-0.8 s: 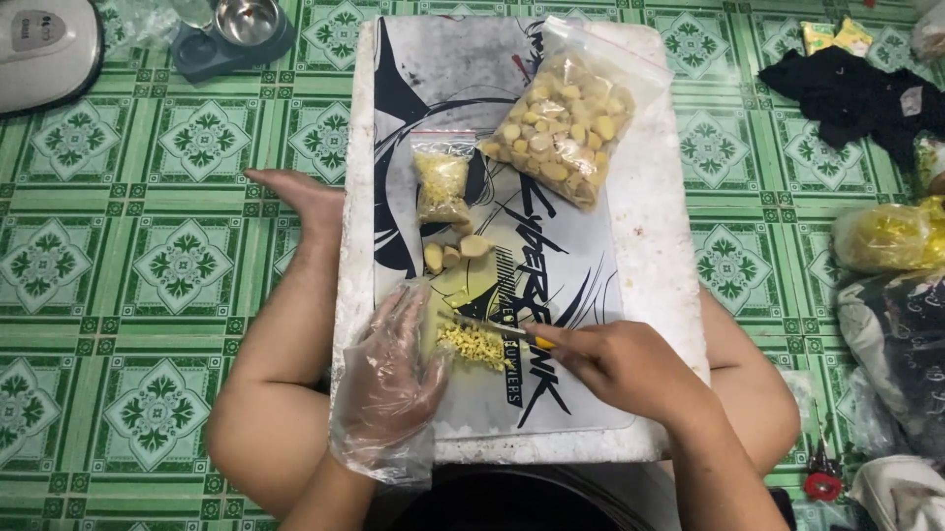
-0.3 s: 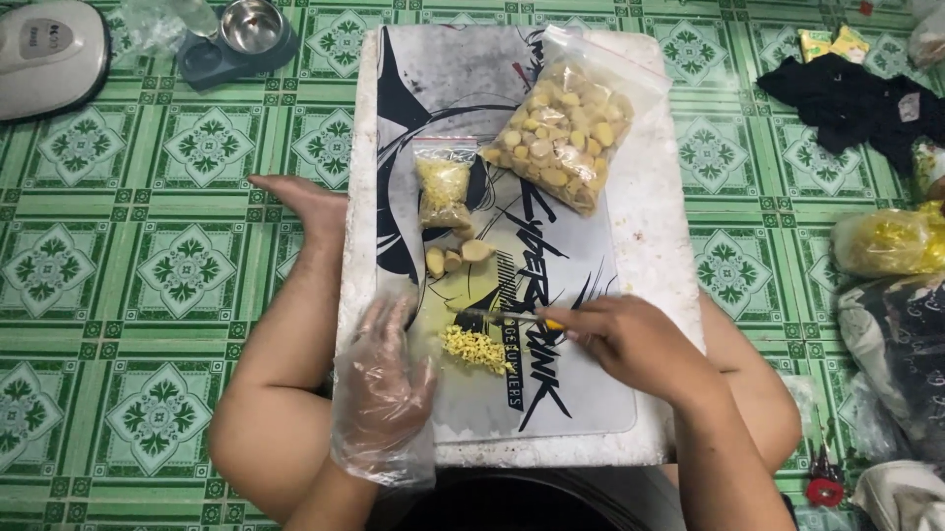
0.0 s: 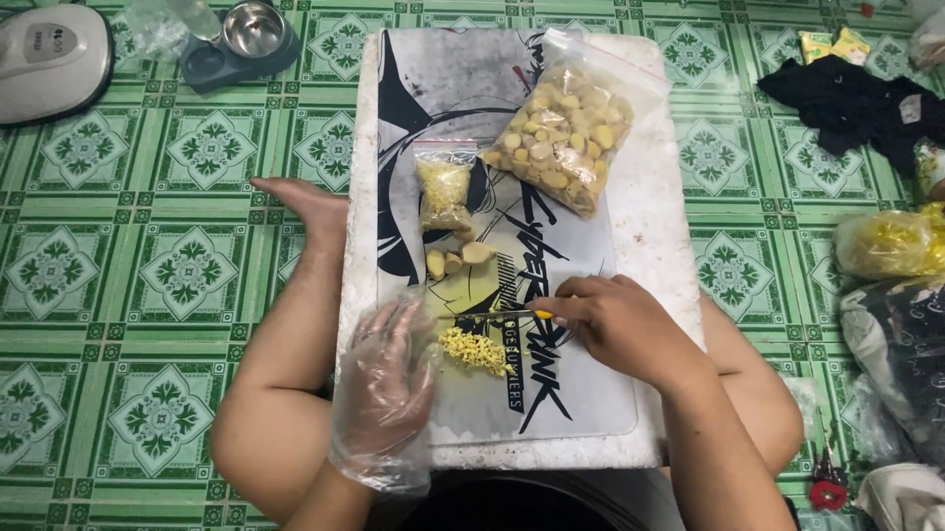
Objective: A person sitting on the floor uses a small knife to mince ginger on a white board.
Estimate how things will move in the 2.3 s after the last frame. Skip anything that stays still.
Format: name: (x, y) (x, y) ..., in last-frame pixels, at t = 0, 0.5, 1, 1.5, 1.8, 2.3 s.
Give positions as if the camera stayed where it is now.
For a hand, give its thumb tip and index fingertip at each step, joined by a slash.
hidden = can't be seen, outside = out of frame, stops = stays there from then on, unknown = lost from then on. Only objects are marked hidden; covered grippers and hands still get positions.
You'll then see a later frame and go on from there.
small knife with yellow handle: (521, 314) (504, 305) (513, 306) (528, 301) (556, 277) (503, 290)
left hand: (432, 351)/(423, 300) (450, 359)/(446, 303) (467, 380)/(495, 327) (471, 384)/(490, 337) (443, 373)/(445, 318) (414, 357)/(411, 303)
right hand: (571, 324)/(536, 306) (547, 304)/(510, 296) (555, 307)/(523, 294) (564, 306)/(540, 290) (601, 295)/(568, 271) (544, 293)/(513, 277)

